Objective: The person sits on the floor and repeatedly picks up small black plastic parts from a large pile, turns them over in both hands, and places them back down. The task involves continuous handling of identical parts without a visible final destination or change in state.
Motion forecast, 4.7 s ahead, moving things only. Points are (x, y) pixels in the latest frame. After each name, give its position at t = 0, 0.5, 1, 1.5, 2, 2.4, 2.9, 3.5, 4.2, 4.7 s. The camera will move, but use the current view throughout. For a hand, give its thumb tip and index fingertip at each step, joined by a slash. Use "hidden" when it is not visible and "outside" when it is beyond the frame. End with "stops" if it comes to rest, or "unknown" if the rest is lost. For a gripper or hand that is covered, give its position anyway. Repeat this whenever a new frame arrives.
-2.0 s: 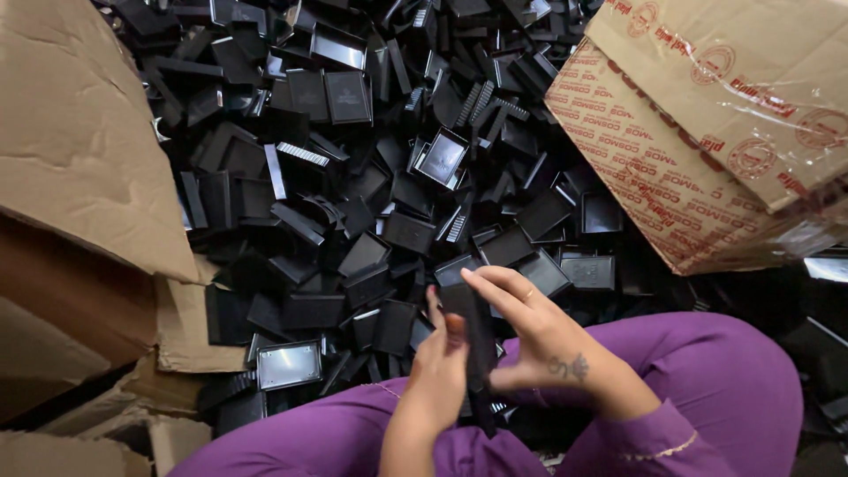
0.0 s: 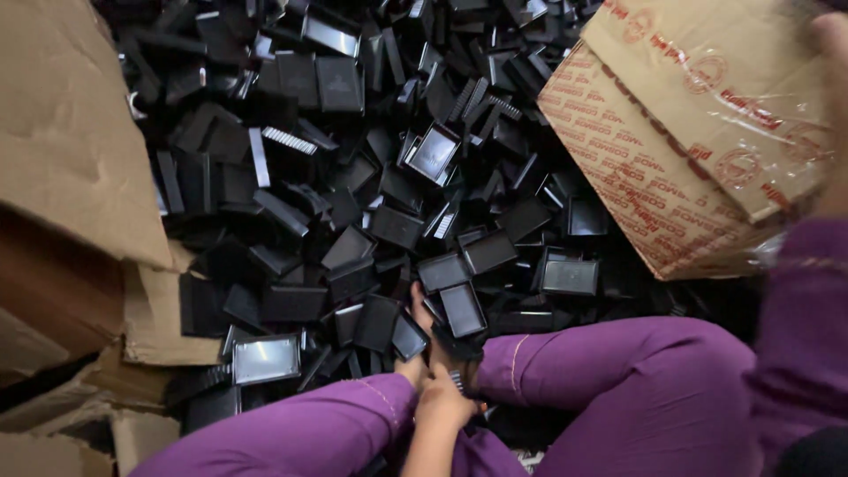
black ribbed plastic tray: (458, 383) (442, 360) (451, 341) (429, 356) (412, 346) (414, 345) (426, 349) (438, 348) (436, 339) (404, 339)
black plastic lid: (462, 310) (462, 310) (462, 310) (441, 324) (457, 300) (419, 302) (412, 314) (417, 292) (404, 284) hidden
left hand: (485, 408)/(433, 361) (461, 381)/(427, 336) (475, 353)/(433, 334) (410, 316)/(432, 306) (394, 318)/(406, 318) (387, 318)/(409, 310) (386, 311)/(409, 301) (410, 306)/(431, 300) (399, 305)/(428, 291) (345, 339)/(379, 321)

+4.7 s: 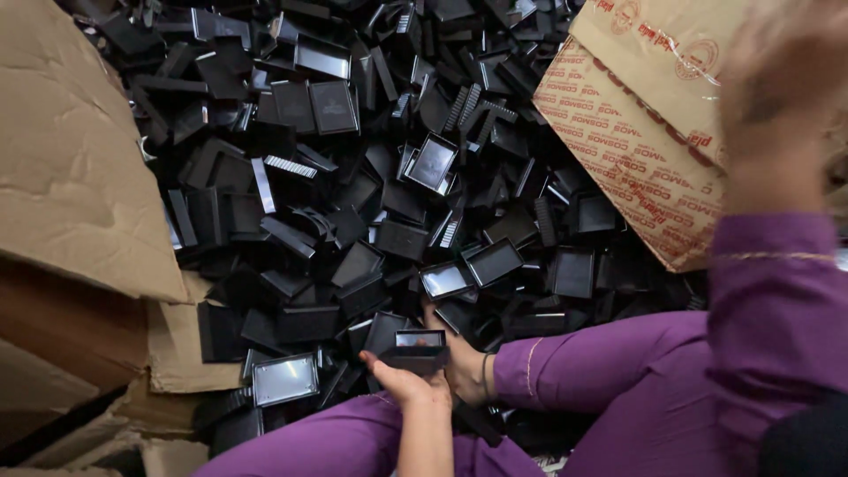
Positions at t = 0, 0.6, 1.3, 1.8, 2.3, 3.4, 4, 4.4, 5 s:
black ribbed plastic tray: (417, 350) (428, 353) (419, 351) (423, 339) (427, 327) hidden hidden hidden hidden
glossy black plastic tray: (444, 280) (444, 280) (432, 286) (406, 313) (423, 315) (589, 151) hidden hidden hidden
glossy black plastic tray: (493, 262) (475, 267) (481, 278) stops
black plastic tray: hidden hidden hidden hidden hidden (430, 345) (419, 351) (416, 357) (429, 358)
left hand: (360, 354)/(392, 333) (401, 331)/(412, 334) (389, 331)/(396, 330) (387, 321)/(410, 305) (417, 314)/(414, 297) (384, 319)/(412, 320) (357, 357)/(390, 344) (380, 341)/(399, 326) (393, 332)/(418, 334)

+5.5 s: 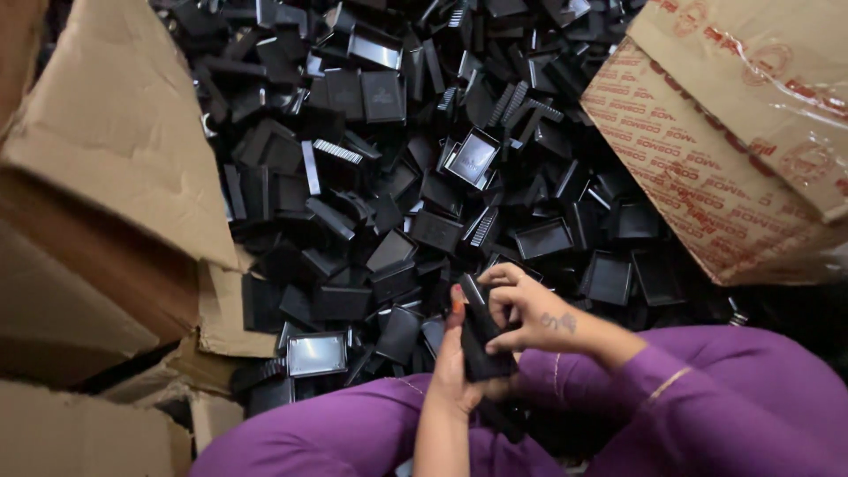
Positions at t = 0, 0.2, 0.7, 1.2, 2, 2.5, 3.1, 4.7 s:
black plastic tray: (480, 351) (475, 356) (487, 384) (475, 380) (398, 375) (402, 379) (416, 365) hidden
black plastic lid: (480, 315) (485, 318) (505, 370) (497, 387) hidden hidden hidden hidden
black plastic lid: hidden hidden hidden hidden (449, 342) (439, 324) (407, 339) (549, 168)
left hand: (451, 299)/(492, 295) (443, 307)/(489, 301) (447, 349)/(465, 305) (456, 360)/(455, 304) (351, 360)/(374, 349) (367, 362)/(370, 354) (366, 349)/(375, 317) (417, 335)/(387, 322)
right hand: (492, 351)/(506, 329) (525, 360)/(519, 339) (540, 418)/(475, 309) (524, 423)/(475, 327) (472, 313)/(484, 270) (439, 339)/(440, 298) (424, 379)/(418, 327) (564, 186)/(567, 165)

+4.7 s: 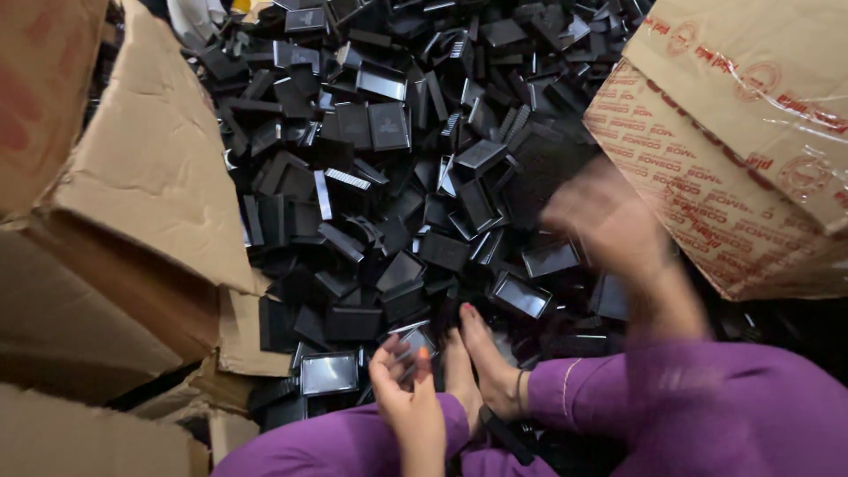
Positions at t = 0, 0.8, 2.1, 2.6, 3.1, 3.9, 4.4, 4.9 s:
black plastic tray: (413, 342) (431, 337) (425, 349) (465, 334) (471, 333) (434, 313) (426, 307) (452, 306)
black ribbed plastic part: hidden (472, 179) (493, 324) (493, 336) (492, 323) hidden hidden hidden
black plastic lid: hidden hidden hidden hidden hidden (501, 390) (495, 329) (479, 300)
left hand: (425, 354)/(395, 341) (453, 350)/(420, 342) (430, 363)/(421, 333) (448, 316)/(491, 310) (453, 326)/(472, 310) (431, 325)/(412, 298) (432, 328)/(400, 293) (479, 345)/(445, 291)
right hand: (556, 207)/(557, 187) (487, 198)/(474, 166) (516, 331)/(498, 306) (507, 407)/(501, 358) (521, 339)/(509, 316) (519, 455)/(478, 435) (510, 359)/(496, 315) (501, 354)/(485, 293)

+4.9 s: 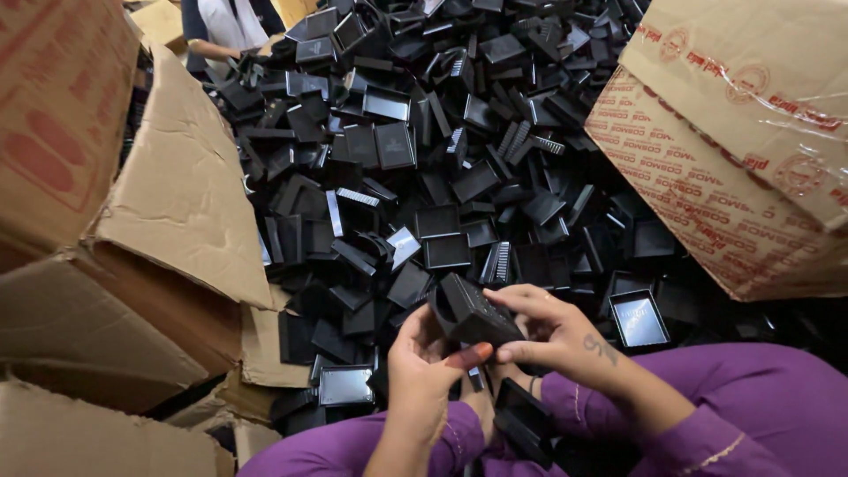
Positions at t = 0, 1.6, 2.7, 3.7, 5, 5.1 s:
black plastic case: hidden (515, 399) (495, 379) (496, 317) (692, 35) outside
left hand: (483, 352)/(450, 301) (470, 366)/(441, 363) (501, 364)/(481, 353) (495, 336)/(481, 298) (400, 317)/(399, 325) (413, 317)/(397, 323)
right hand: (506, 360)/(489, 302) (537, 405)/(540, 375) (519, 469)/(495, 409) (510, 335)/(501, 288) (674, 100)/(646, 120) (706, 98)/(676, 108)

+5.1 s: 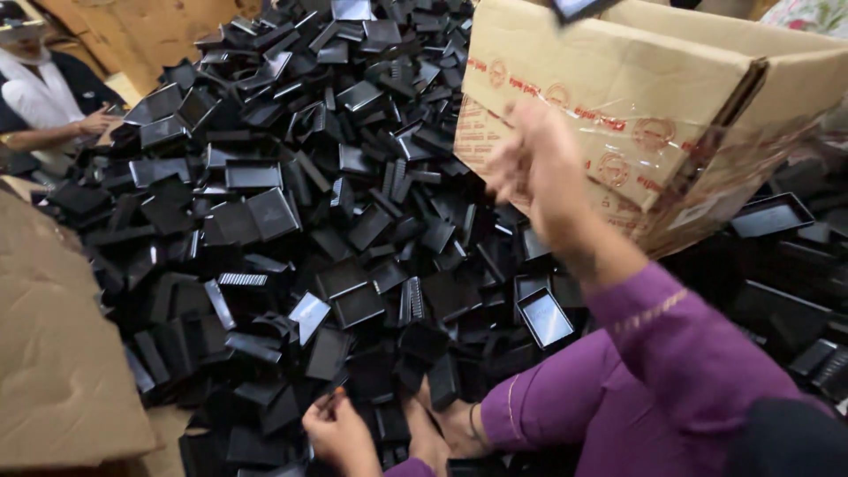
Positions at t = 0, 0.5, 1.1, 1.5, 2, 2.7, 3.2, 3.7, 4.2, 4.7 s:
black plastic tray: hidden (402, 390) (394, 404) (396, 434) (350, 437) (386, 399) (373, 415) (364, 430) (368, 435) (379, 441)
black ribbed plastic part: hidden hidden (405, 357) (425, 431) (421, 406) (415, 379) (394, 408) (384, 410) (388, 405) (390, 428)
black ribbed plastic part: hidden hidden hidden hidden hidden hidden hidden hidden (439, 378) (398, 403)
left hand: (340, 384)/(326, 396) (407, 393)/(390, 387) (380, 381)/(378, 371) (380, 406)/(404, 400) (315, 414)/(309, 407) (409, 387)/(375, 371) (354, 399)/(342, 394) (351, 406)/(331, 406) (361, 407)/(327, 410) (360, 412)/(348, 396)
right hand: (521, 127)/(505, 137) (451, 413)/(426, 364) (421, 346)/(426, 331) (416, 405)/(397, 373) (440, 457)/(423, 429) (420, 390)/(403, 369) (445, 438)/(436, 417) (443, 443)/(427, 412) (453, 384)/(446, 346) (424, 448)/(393, 403)

